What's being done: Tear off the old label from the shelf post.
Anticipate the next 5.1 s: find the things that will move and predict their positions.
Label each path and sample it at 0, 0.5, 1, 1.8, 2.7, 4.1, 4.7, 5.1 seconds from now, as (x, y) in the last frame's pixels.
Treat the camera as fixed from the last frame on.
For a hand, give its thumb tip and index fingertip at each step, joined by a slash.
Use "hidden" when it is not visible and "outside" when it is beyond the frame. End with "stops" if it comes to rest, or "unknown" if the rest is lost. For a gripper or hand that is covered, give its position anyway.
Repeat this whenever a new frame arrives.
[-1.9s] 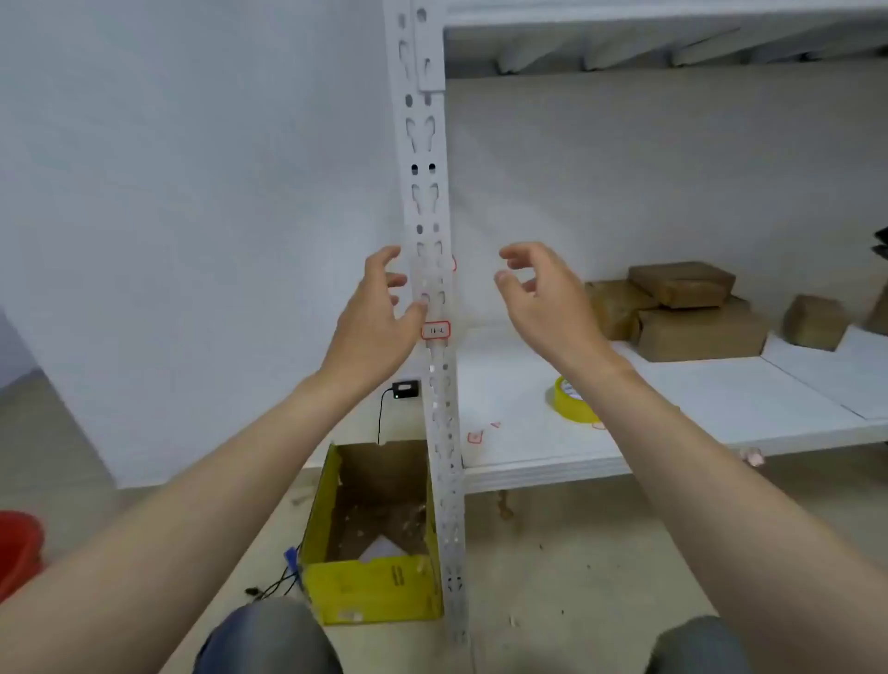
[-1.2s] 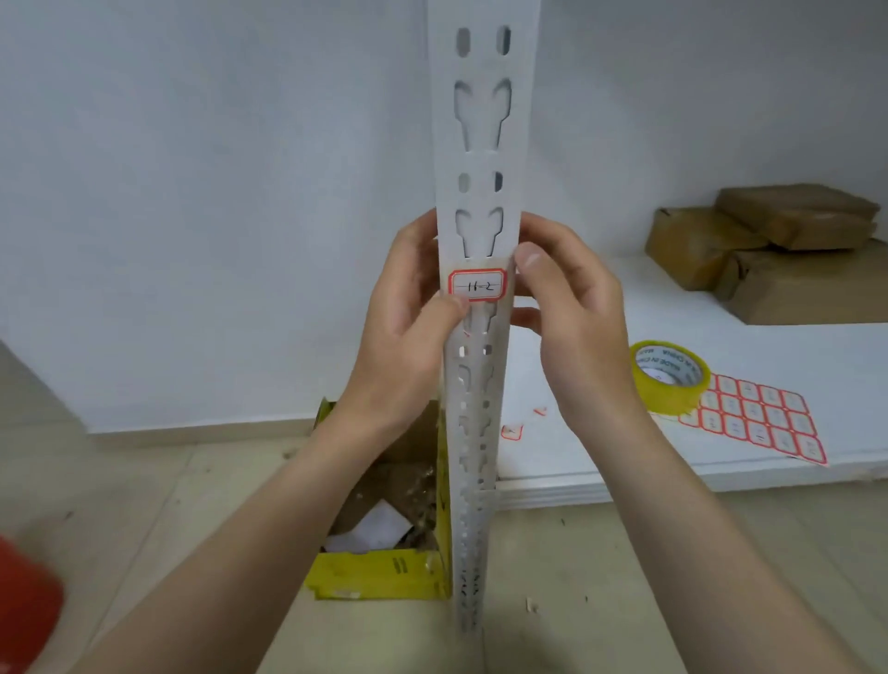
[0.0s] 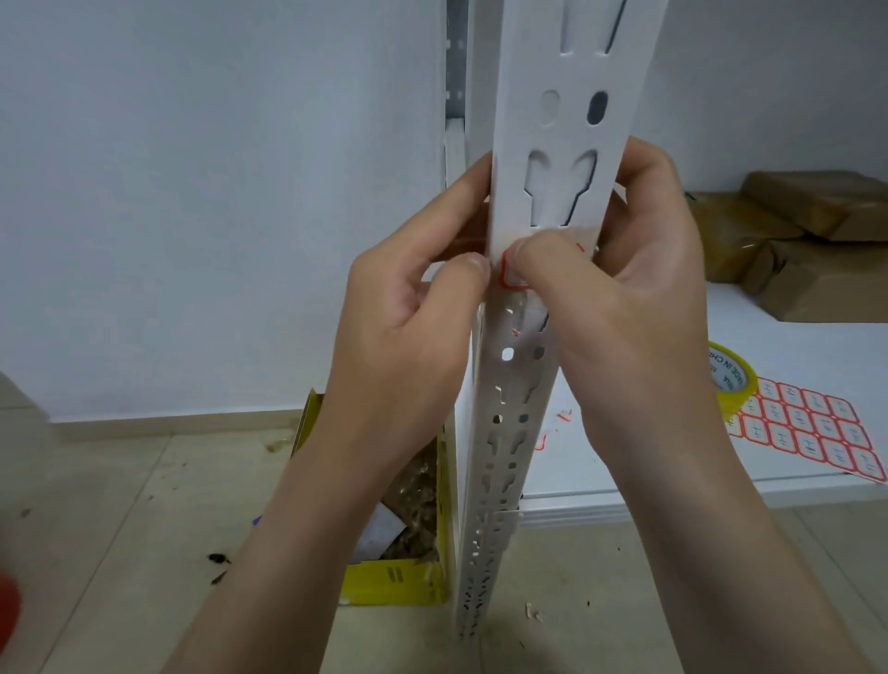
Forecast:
red-bordered white label: (524, 270) (524, 270) (524, 270) (545, 266) stops
left hand: (459, 266)/(495, 165) (464, 254)/(525, 141) (471, 248)/(535, 150) (505, 241)/(501, 240) (513, 247)/(501, 240) (505, 240)/(493, 233) (517, 234)/(495, 238) (513, 244)/(492, 248)
right hand: (511, 246)/(544, 155) (522, 221)/(557, 171) (572, 211)/(549, 177) (604, 240)/(609, 237) (619, 260)/(641, 251) (619, 262)/(636, 254) (613, 266)/(627, 260) (615, 266)/(628, 260)

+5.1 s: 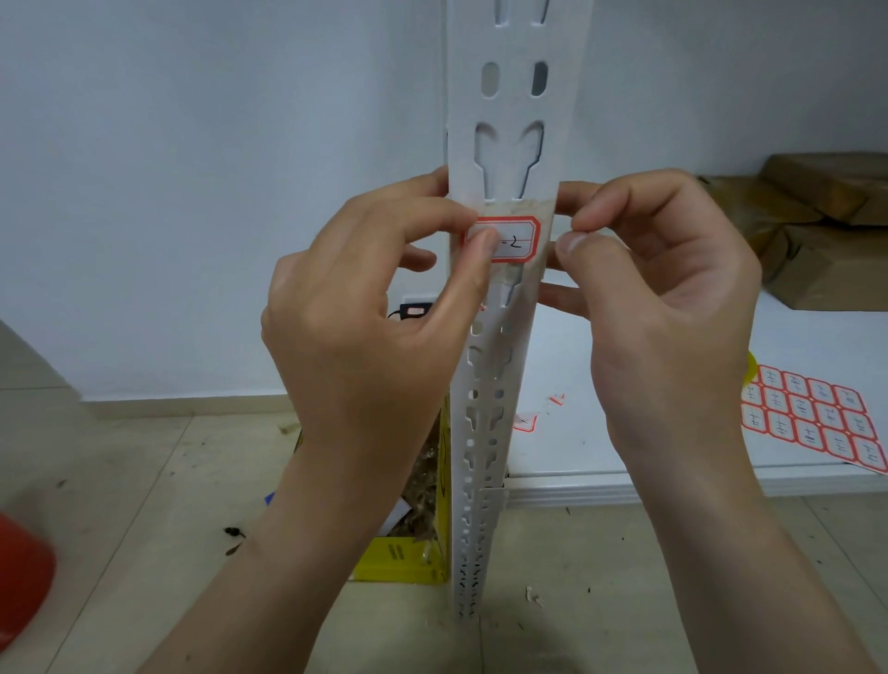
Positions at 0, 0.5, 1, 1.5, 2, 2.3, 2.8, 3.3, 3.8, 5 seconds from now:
left hand: (471, 218)/(453, 223) (464, 217)/(456, 224) (471, 225)/(454, 222) (475, 220)/(458, 222) (471, 225)/(445, 212) (465, 228)/(453, 227) (467, 226)/(457, 236) (467, 222)/(463, 209) (458, 219)/(457, 219) (509, 226)/(484, 217)
right hand: (575, 240)/(582, 232) (572, 242)/(578, 234) (574, 239)/(581, 233) (566, 240)/(576, 233) (566, 240)/(576, 233) (567, 237)/(576, 233) (560, 243)/(569, 236) stops

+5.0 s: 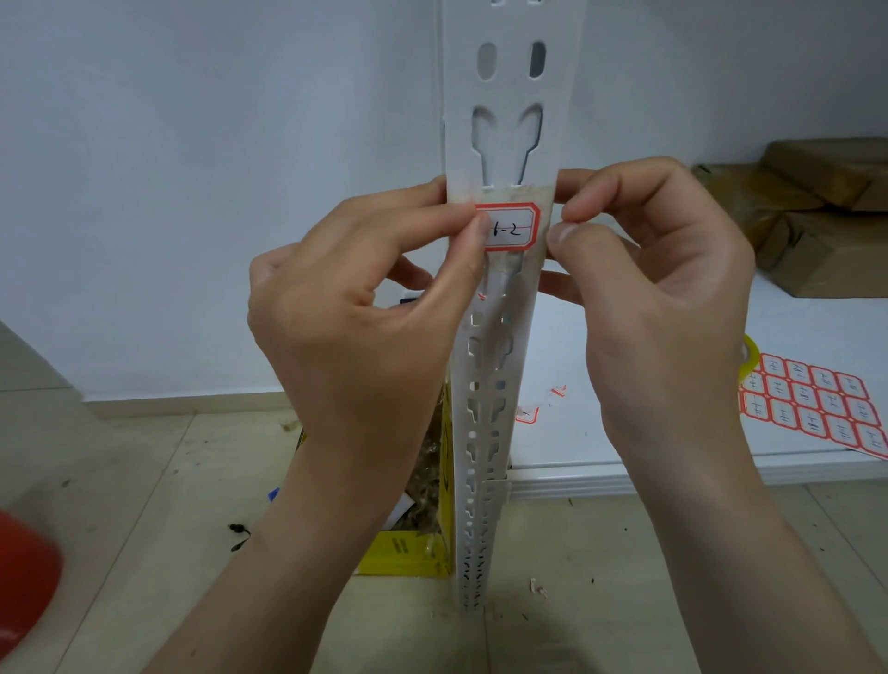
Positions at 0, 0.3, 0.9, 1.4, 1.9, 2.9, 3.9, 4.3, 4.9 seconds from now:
left hand: (509, 214)/(483, 205) (475, 207)/(472, 210) (479, 194)/(465, 199) (476, 203)/(458, 209) (467, 202)/(458, 205) (484, 196)/(472, 196) (476, 201)/(464, 207) (487, 196)/(474, 201) (450, 213)/(438, 245)

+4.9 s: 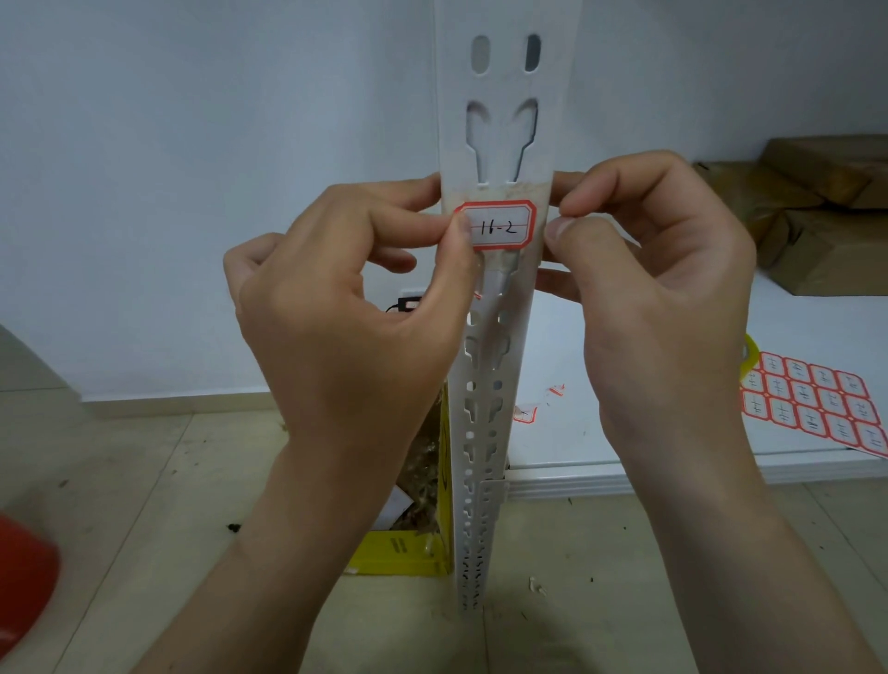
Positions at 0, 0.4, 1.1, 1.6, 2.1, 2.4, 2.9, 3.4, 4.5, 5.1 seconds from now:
left hand: (444, 211)/(432, 243) (455, 202)/(450, 216) (466, 202)/(451, 211) (490, 196)/(478, 210) (483, 189)/(468, 199) (462, 192)/(458, 196) (455, 194)/(446, 203) (462, 194)/(461, 201) (475, 185)/(464, 188) (459, 188)/(453, 196)

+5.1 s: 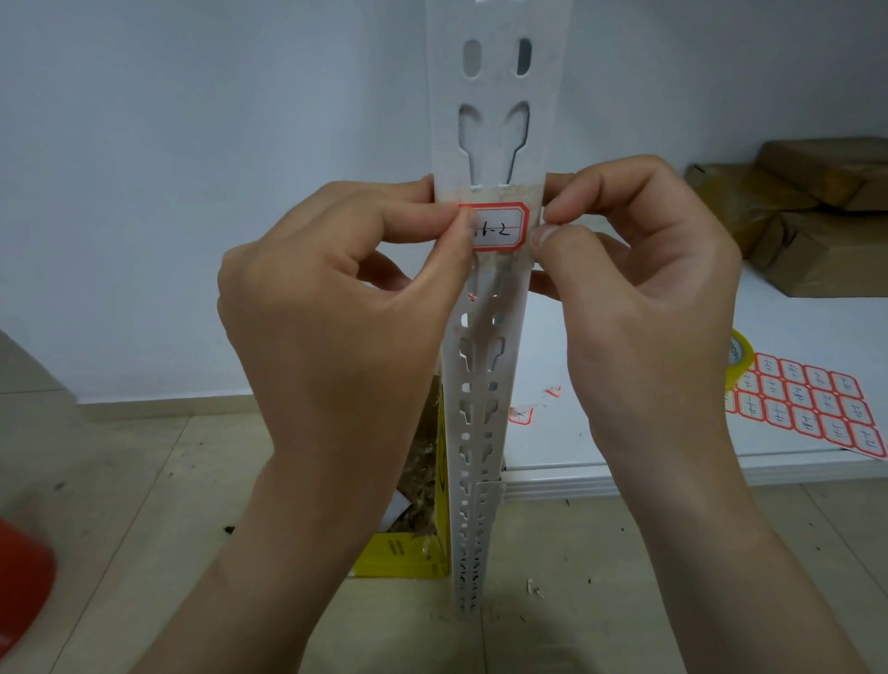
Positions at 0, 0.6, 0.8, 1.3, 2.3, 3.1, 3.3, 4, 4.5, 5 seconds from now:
left hand: (452, 191)/(446, 198) (464, 194)/(458, 202) (455, 203)/(449, 215) (452, 194)/(443, 204) (455, 199)/(435, 214) (463, 191)/(456, 206) (460, 202)/(442, 224) (438, 222)/(416, 201) (433, 216)/(423, 204) (455, 215)/(444, 215)

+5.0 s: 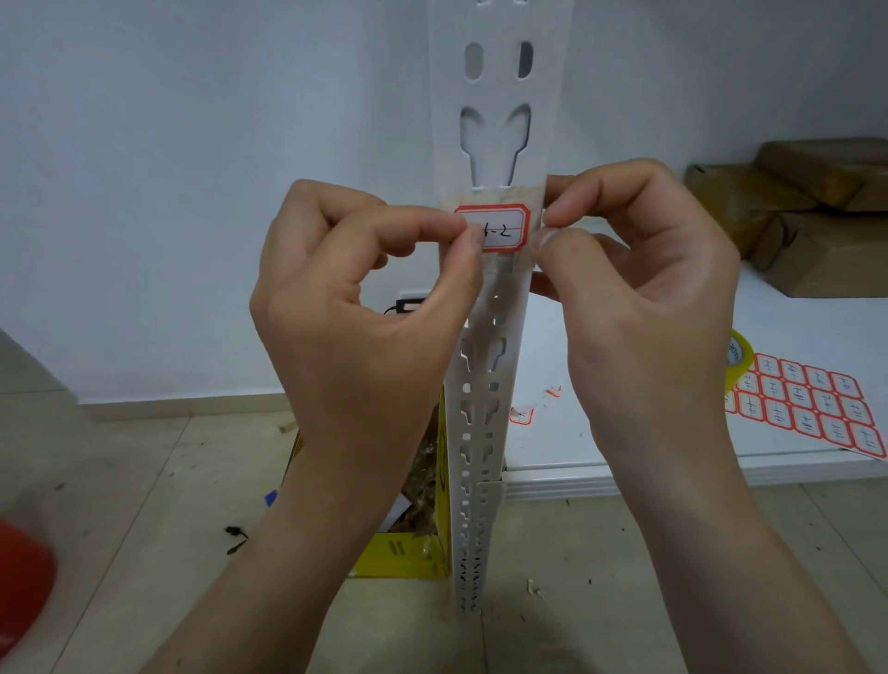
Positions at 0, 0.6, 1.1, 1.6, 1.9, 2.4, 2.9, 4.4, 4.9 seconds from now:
left hand: (456, 216)/(446, 217) (507, 204)/(497, 204) (465, 200)/(454, 200) (459, 197)/(446, 210) (469, 200)/(455, 205) (469, 194)/(459, 202) (459, 195)/(447, 201) (470, 194)/(456, 199) (456, 199)/(437, 220)

